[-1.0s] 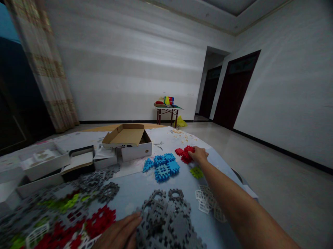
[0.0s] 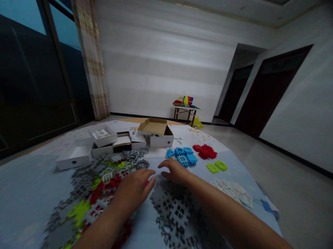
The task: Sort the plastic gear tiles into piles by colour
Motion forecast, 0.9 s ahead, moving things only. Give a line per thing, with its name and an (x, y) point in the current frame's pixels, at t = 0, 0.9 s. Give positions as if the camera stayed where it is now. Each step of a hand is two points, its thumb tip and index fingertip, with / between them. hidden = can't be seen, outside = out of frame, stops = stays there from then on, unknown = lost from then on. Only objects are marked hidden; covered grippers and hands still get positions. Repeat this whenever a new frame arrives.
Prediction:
red gear tile: (141, 178) (151, 168)
left hand: (154, 179)/(156, 175) (78, 176)/(78, 177)
right hand: (162, 174)/(157, 169) (148, 177)/(150, 174)

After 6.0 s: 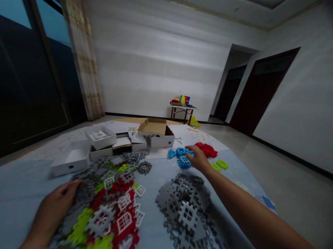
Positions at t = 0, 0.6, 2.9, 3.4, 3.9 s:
lime green gear tile: (101, 244) (101, 244) (101, 244) (101, 244) (114, 240)
right hand: (186, 153)/(184, 149) outside/(102, 233) (217, 173)/(211, 168) (206, 186)/(200, 177) (125, 247)/(122, 231)

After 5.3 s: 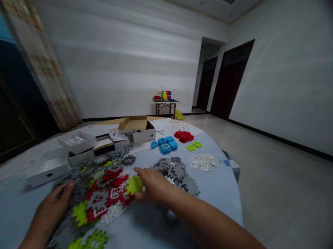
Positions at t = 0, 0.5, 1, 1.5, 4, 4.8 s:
lime green gear tile: (134, 185) (190, 145) (191, 148) stops
right hand: (137, 198)/(136, 170) (191, 149)/(191, 141) (184, 149)/(184, 144) (137, 197)/(136, 191) (170, 134)/(168, 133) (109, 184)/(107, 174)

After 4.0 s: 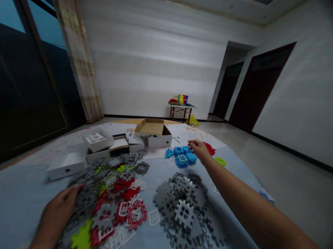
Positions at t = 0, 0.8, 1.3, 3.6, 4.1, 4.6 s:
white window piece: (124, 209) (124, 209) (132, 197) hidden hidden hidden
right hand: (189, 144)/(187, 143) (119, 194)/(119, 180) (118, 214)/(120, 206) (226, 171)/(221, 166) (199, 182)/(194, 176) (171, 215)/(164, 210)

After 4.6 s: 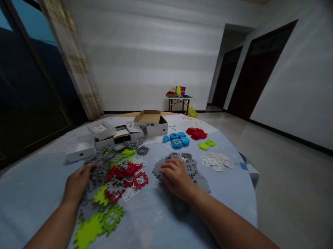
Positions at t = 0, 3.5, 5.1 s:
right hand: (164, 176)/(159, 173) (181, 136)/(179, 132) (180, 150)/(177, 149)

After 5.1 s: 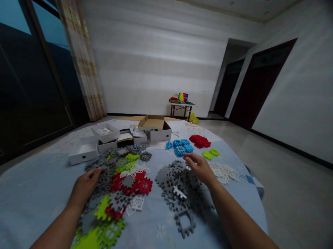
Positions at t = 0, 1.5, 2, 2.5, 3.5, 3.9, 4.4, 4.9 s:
red gear tile: (143, 185) (201, 142) (200, 140) hidden hidden hidden hidden hidden
grey gear tile: hidden (127, 182) (127, 182) (127, 182) (138, 186) (179, 170) hidden hidden
right hand: (186, 158)/(182, 157) (203, 145)/(202, 146) (203, 136)/(202, 137) (188, 145)/(186, 145) (139, 195)/(132, 182) (177, 176)/(170, 164) (155, 190)/(148, 182) (141, 215)/(141, 205)

